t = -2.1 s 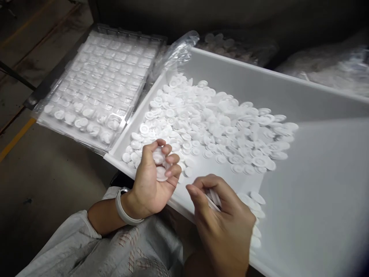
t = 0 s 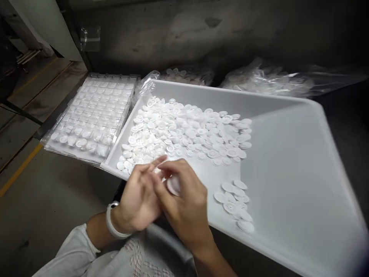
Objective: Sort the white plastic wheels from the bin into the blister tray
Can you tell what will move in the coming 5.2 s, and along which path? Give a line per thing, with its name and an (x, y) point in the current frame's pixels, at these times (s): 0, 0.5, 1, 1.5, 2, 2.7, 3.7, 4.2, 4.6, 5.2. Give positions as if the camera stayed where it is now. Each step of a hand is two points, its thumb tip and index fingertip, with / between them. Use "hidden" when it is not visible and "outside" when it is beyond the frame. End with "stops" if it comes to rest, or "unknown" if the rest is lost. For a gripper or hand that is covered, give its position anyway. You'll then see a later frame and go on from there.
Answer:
bunch of white plastic wheels: (174, 185) (150, 163) (157, 162) (182, 170) (183, 174) (180, 175) (164, 165) (171, 168) (176, 171) (174, 170)
white spoked plastic wheel: hidden hidden hidden hidden hidden hidden hidden (201, 147) (179, 158) (175, 155)
left hand: (146, 161)/(159, 154) (157, 161)/(158, 141) (162, 155)/(163, 136) (184, 163)/(192, 146) (188, 165)/(198, 150) (185, 168)/(191, 150) (166, 158)/(167, 139) (173, 162)/(179, 144) (178, 162)/(189, 146) (174, 162)/(180, 147)
right hand: (154, 171)/(155, 168) (193, 175)/(188, 162) (172, 176)/(171, 170) (193, 155)/(191, 153) (191, 159)/(186, 156) (200, 158)/(193, 155) unknown

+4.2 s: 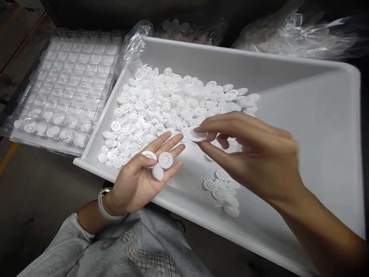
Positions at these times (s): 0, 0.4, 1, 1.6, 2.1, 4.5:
bunch of white plastic wheels: (158, 163) (163, 167) (161, 165) (161, 162) (161, 161) (174, 179)
white spoked plastic wheel: (197, 135) (168, 151) (164, 147) (164, 149) (164, 149) hidden
left hand: (160, 158)/(170, 131) (166, 157)/(182, 133) (162, 157)/(171, 134) (162, 158)/(172, 133) (162, 157)/(171, 133) (151, 180)/(158, 154)
right hand: (193, 141)/(186, 140) (178, 157)/(168, 153) (176, 174)/(174, 162) (187, 159)/(182, 141) (174, 177)/(173, 161) (212, 171)/(193, 123)

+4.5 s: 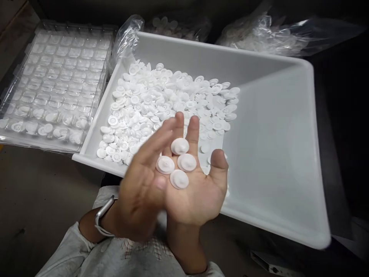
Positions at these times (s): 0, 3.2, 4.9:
bunch of white plastic wheels: (177, 165) (14, 110) hidden
left hand: (159, 164)/(169, 134) (18, 108)/(16, 101) unknown

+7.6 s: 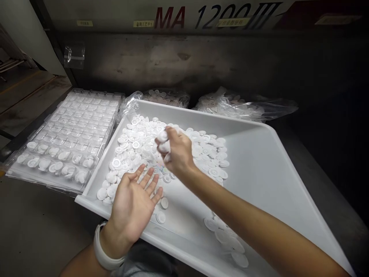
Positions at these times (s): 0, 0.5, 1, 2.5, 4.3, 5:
large handful of white plastic wheels: (164, 145) (133, 184) (137, 185) (142, 189) stops
left hand: (137, 171)/(141, 165) (127, 170)/(133, 158) (131, 169)/(135, 164) (135, 171)/(145, 157) (136, 174)/(149, 158) (138, 174)/(150, 163)
right hand: (157, 131)/(155, 128) (123, 179)/(121, 182) (139, 183)/(131, 158) (155, 183)/(153, 172) (190, 208)/(208, 213) (176, 200)/(166, 189)

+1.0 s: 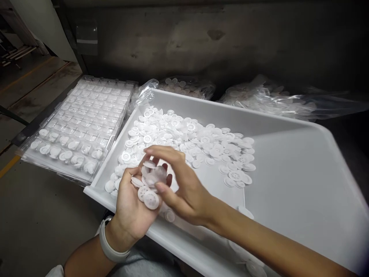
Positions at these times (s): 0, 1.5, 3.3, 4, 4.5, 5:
left hand: (142, 165)/(149, 160) (148, 168)/(159, 154) (149, 172)/(165, 155) (151, 172)/(167, 162) (148, 171)/(163, 155) (149, 171)/(164, 156)
right hand: (154, 183)/(147, 155) (170, 184)/(169, 171) (207, 213)/(228, 221) (195, 205)/(182, 192) (171, 189)/(166, 185) (169, 180)/(171, 182)

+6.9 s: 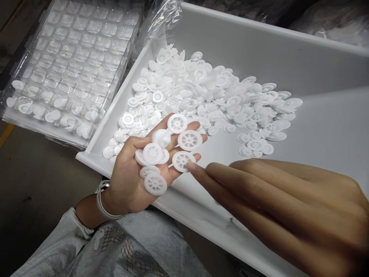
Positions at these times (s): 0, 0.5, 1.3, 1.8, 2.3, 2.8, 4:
large handful of white plastic wheels: (163, 154) (164, 157) (167, 156) (170, 159) (171, 159) (170, 159) (171, 155)
left hand: (158, 133)/(175, 114) (159, 135)/(183, 117) (160, 130)/(187, 114) (167, 135)/(184, 118) (164, 132)/(188, 116) (165, 134)/(198, 115) (158, 132)/(177, 115)

